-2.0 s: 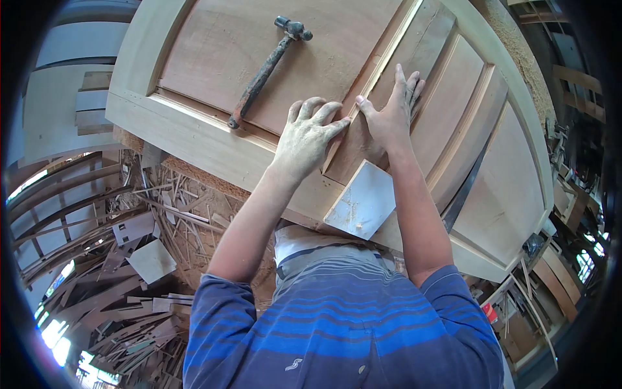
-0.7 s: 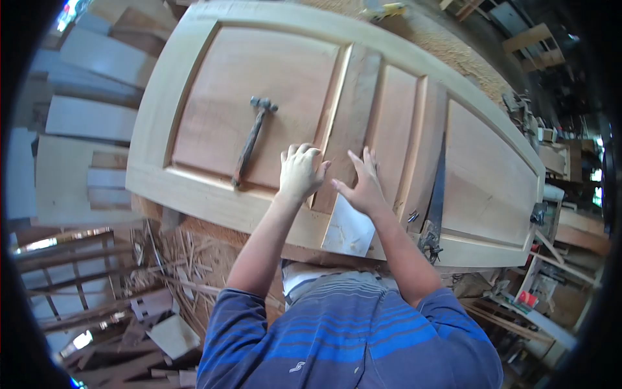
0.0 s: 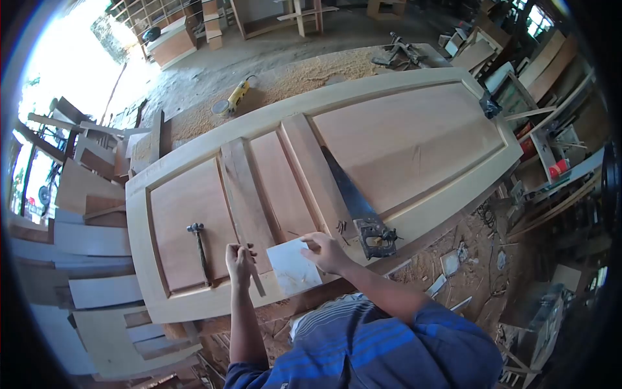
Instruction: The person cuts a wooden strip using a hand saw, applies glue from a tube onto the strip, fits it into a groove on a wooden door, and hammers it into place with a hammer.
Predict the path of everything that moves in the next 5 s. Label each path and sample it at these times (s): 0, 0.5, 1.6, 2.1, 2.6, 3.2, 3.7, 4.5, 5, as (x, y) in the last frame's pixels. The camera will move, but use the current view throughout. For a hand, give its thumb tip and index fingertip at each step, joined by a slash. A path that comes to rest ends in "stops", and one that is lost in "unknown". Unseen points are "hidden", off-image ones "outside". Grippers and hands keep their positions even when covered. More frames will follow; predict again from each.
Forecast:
thin wooden strip: (239, 233) (269, 251) (515, 312) (523, 357) (495, 386) outside outside outside outside
blue and white glue pouch: hidden hidden (450, 385) (450, 385) (450, 385) (450, 385) (450, 385) (452, 385) outside
left hand: (243, 248)/(243, 248) (298, 308)/(298, 306) (473, 329)/(472, 327) (512, 344)/(512, 343) (501, 361)/(500, 360) outside outside outside outside
right hand: (301, 251)/(303, 239) (282, 275)/(281, 272) (506, 330)/(502, 326) (521, 354)/(519, 352) (502, 377)/(499, 374) outside outside (452, 388)/(452, 388) outside

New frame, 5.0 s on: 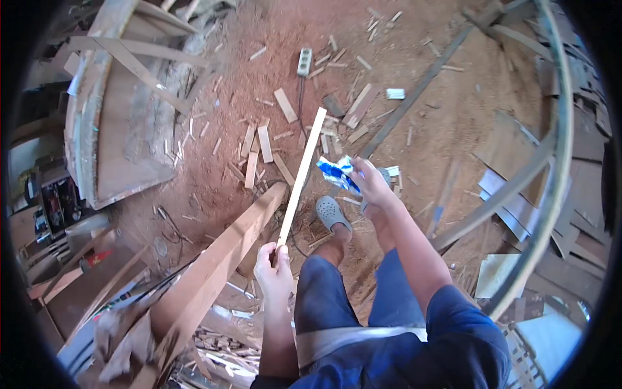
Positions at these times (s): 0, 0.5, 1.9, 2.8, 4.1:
thin wooden strip: (302, 175) outside outside outside outside
blue and white glue pouch: (338, 173) (400, 374) outside outside outside
left hand: (282, 248)/(277, 247) outside outside outside outside
right hand: (350, 175)/(351, 169) outside/(398, 382) outside outside outside

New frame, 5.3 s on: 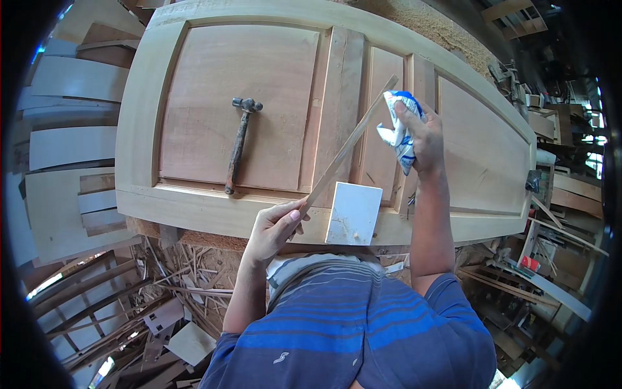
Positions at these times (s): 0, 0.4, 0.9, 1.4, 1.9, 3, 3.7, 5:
thin wooden strip: (342, 153) (341, 146) (331, 141) (314, 136) (299, 121) (307, 114) (317, 120) (316, 119)
blue and white glue pouch: (402, 128) (387, 134) (354, 163) (331, 191) (318, 213) (452, 147) (445, 141) (446, 153)
left hand: (298, 212)/(307, 201) (301, 201)/(311, 193) (302, 177)/(314, 164) (296, 152)/(309, 138) (285, 130)/(297, 116) (300, 120)/(302, 111) (311, 130)/(312, 122) (309, 143)/(309, 134)
right hand: (400, 103)/(395, 106) (384, 110)/(379, 112) (346, 149)/(343, 146) (316, 185)/(316, 178) (302, 212)/(306, 207) (442, 149)/(455, 140) (437, 136)/(452, 133) (362, 125)/(368, 131)

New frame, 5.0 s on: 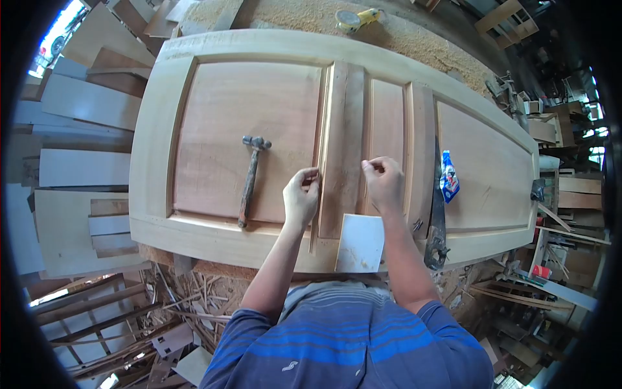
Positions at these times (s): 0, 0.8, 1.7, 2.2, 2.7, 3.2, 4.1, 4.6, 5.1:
left hand: (316, 178)/(316, 170) (313, 167)/(316, 161) (319, 163)/(319, 157) (315, 210)/(317, 195) (315, 213)/(320, 199) (316, 215)/(319, 201) (326, 198)/(328, 185) (325, 196)/(323, 177) (324, 204)/(318, 187)
right hand: (366, 160)/(371, 165) (321, 142)/(326, 146) (325, 134)/(330, 139) (326, 136)/(331, 138) (325, 167)/(338, 155) (323, 183)/(336, 170) (413, 231)/(413, 227) (407, 219)/(405, 218) (368, 212)/(369, 206)

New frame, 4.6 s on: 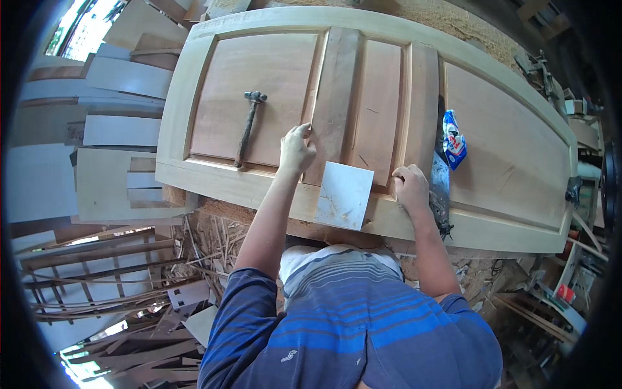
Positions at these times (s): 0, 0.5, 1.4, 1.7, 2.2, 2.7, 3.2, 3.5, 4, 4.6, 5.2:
ball-peen hammer: (247, 128) (247, 128) (251, 121) (263, 121) (322, 146) (332, 152) stops
dark metal pincers: hidden hidden hidden hidden hidden hidden hidden hidden (564, 105) (547, 89) (574, 123)
small nail: hidden (344, 153) hidden hidden hidden (429, 226) (470, 281) (500, 250) hidden hidden hidden
left hand: (308, 142)/(308, 124) (303, 148)/(300, 132) (216, 151)/(220, 149) (224, 156)/(228, 154) (291, 168)/(294, 163) (423, 226)/(421, 219) (463, 284)/(463, 280) (499, 252)/(497, 247) (528, 161)/(528, 157) (526, 153)/(527, 150) (530, 153)/(531, 150)
right hand: (398, 178)/(397, 176) (343, 157)/(345, 152) (237, 141)/(251, 132) (257, 140)/(270, 129) (338, 164)/(345, 156) (436, 232)/(433, 223) (474, 288)/(472, 285) (509, 257)/(505, 256) (547, 139)/(546, 140) (530, 76)/(538, 82) (561, 136)/(554, 125)

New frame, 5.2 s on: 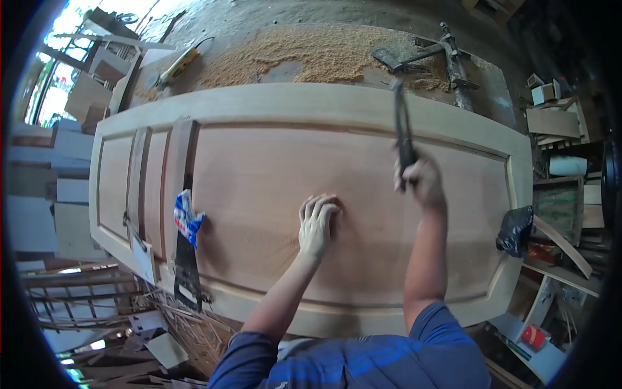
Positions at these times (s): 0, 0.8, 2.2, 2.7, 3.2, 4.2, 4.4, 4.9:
ball-peen hammer: (135, 233) (135, 233) (135, 233) (135, 233) (135, 233) (135, 233) (133, 228) (117, 226)
dark metal pincers: (403, 136) (173, 358) (111, 279) (113, 263) (110, 267) (135, 239) (130, 234) (130, 234)
small nail: hidden (165, 332) (108, 269) (112, 248) (110, 249) (118, 243) hidden hidden
left hand: (338, 213)/(336, 209) (161, 330)/(162, 325) (101, 270)/(102, 267) (103, 249)/(105, 246) (103, 248)/(104, 247) (115, 244)/(119, 241) (120, 233)/(122, 230) (122, 233)/(125, 232)
right hand: (409, 170)/(393, 151) (209, 361)/(204, 347) (126, 289)/(133, 291) (124, 277)/(130, 282) (119, 275)/(125, 281) (142, 245)/(142, 236) (131, 241)/(136, 237) (115, 238)/(115, 235)

